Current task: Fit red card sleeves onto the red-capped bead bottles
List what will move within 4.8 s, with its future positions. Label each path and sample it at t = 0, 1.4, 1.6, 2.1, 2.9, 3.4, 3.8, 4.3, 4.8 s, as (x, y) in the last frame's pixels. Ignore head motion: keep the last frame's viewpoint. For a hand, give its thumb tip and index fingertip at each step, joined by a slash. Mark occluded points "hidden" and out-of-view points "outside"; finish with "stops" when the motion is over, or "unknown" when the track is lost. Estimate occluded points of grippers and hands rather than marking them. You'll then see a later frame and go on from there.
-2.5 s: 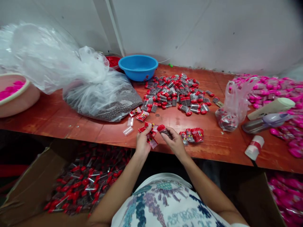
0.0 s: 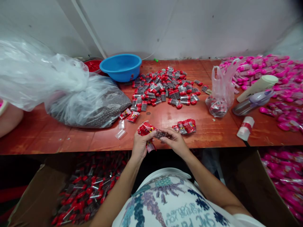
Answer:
stack of red card sleeves: (146, 131) (151, 140) (151, 136) (145, 131) (145, 131) (143, 132) (145, 132) (145, 131) (145, 129)
red-capped bead bottle: (160, 133) (172, 131) (168, 130) stops
red-capped bead bottle: hidden hidden hidden hidden (166, 114) (156, 134) (160, 133) stops
left hand: (156, 132)/(149, 122) (157, 133)/(152, 128) (155, 130)/(151, 125) (152, 127)/(150, 126) (147, 126)/(145, 126) (149, 126)/(146, 127) (151, 126)/(148, 126) (153, 126)/(150, 126) (155, 130)/(151, 130)
right hand: (161, 138)/(159, 129) (170, 137)/(171, 130) (159, 140)/(159, 133) (156, 128)/(155, 129) (169, 113)/(168, 113) (159, 138)/(156, 130) (161, 137)/(160, 128) (160, 138)/(158, 128) (160, 140)/(158, 130)

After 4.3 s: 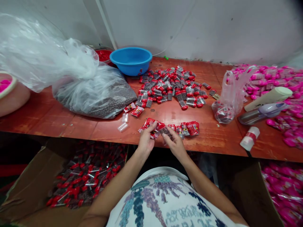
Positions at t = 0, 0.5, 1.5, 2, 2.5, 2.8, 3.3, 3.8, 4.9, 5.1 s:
stack of red card sleeves: (149, 127) (150, 125) (151, 126) (151, 128) (155, 131) (158, 132) (153, 125) (152, 126) (149, 128) (149, 128)
red-capped bead bottle: (164, 130) (165, 132) (167, 130) (167, 130) (168, 130) (183, 126) stops
red-capped bead bottle: hidden hidden hidden hidden hidden hidden hidden (174, 112) (167, 128) (167, 128)
left hand: (158, 123)/(154, 123) (161, 127)/(155, 127) (164, 131)/(160, 127) (166, 132)/(161, 128) (168, 133)/(165, 129) (166, 131)/(162, 125) (162, 122)/(158, 118) (157, 123)/(154, 117) (154, 122)/(151, 122) (155, 123)/(152, 122)
right hand: (163, 136)/(162, 126) (164, 138)/(163, 128) (166, 136)/(166, 129) (167, 136)/(169, 127) (170, 136)/(170, 129) (178, 133)/(179, 125) (175, 115)/(169, 110) (176, 113)/(174, 110) (167, 133)/(167, 124) (167, 133)/(166, 124)

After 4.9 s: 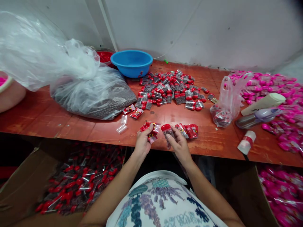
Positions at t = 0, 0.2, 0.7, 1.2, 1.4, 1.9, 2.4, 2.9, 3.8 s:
stack of red card sleeves: (150, 131) (149, 130) (149, 128) (150, 129) (150, 129) (152, 131) (153, 132) (152, 135) (139, 128)
red-capped bead bottle: (168, 131) (167, 131) (164, 133) (164, 134) (166, 135) (165, 134) (163, 134) (176, 132) hidden
left hand: (154, 125)/(151, 124) (155, 125)/(153, 125) (159, 130)/(153, 122) (162, 135)/(157, 121) (163, 136)/(158, 122) (165, 137)/(160, 125) (165, 138)/(163, 132) (160, 134)/(156, 128) (142, 123)/(139, 123)
right hand: (168, 135)/(167, 127) (167, 135)/(166, 127) (163, 139)/(162, 130) (164, 140)/(164, 133) (165, 140)/(165, 135) (167, 138)/(167, 133) (164, 142)/(165, 129) (174, 135)/(175, 128) (147, 105)/(149, 99)

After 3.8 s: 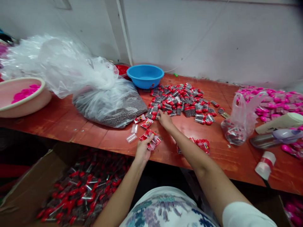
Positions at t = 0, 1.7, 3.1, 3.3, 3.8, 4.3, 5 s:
stack of red card sleeves: (151, 139) (152, 141) (155, 141) (156, 141) (157, 141) (158, 141) (160, 143)
red-capped bead bottle: (159, 115) hidden (170, 145) (169, 145) (171, 145) stops
left hand: (154, 134)/(151, 133) (160, 137)/(156, 136) (168, 147)/(163, 137) (169, 146)/(163, 137) (170, 148)/(165, 138) (172, 149)/(165, 134) (172, 148)/(168, 143)

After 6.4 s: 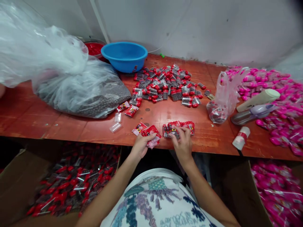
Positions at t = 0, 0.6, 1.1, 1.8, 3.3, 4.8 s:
stack of red card sleeves: (149, 134) (126, 134) (107, 139) (120, 137) (141, 138) (140, 133)
red-capped bead bottle: hidden hidden (139, 109) (147, 117) (156, 136) (159, 139)
left hand: (158, 135)/(154, 132) (127, 128)/(126, 129) (112, 134)/(113, 133) (127, 132)/(124, 130) (147, 131)/(145, 129) (155, 139)/(148, 128)
right hand: (170, 135)/(173, 128) (142, 117)/(138, 115) (144, 112)/(141, 110) (150, 119)/(151, 118) (155, 140)/(155, 131) (156, 143)/(158, 134)

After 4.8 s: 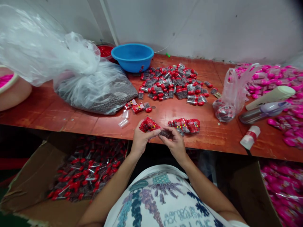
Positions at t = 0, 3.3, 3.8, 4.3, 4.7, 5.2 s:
stack of red card sleeves: (147, 126) (190, 157) (173, 144) (166, 139) (160, 134) (157, 132)
bunch of red-capped bead bottles: (196, 100) (196, 100) (196, 100) (183, 103) (182, 111) (185, 116)
left hand: (160, 132)/(154, 122) (197, 158)/(193, 154) (169, 128)/(168, 127) unknown

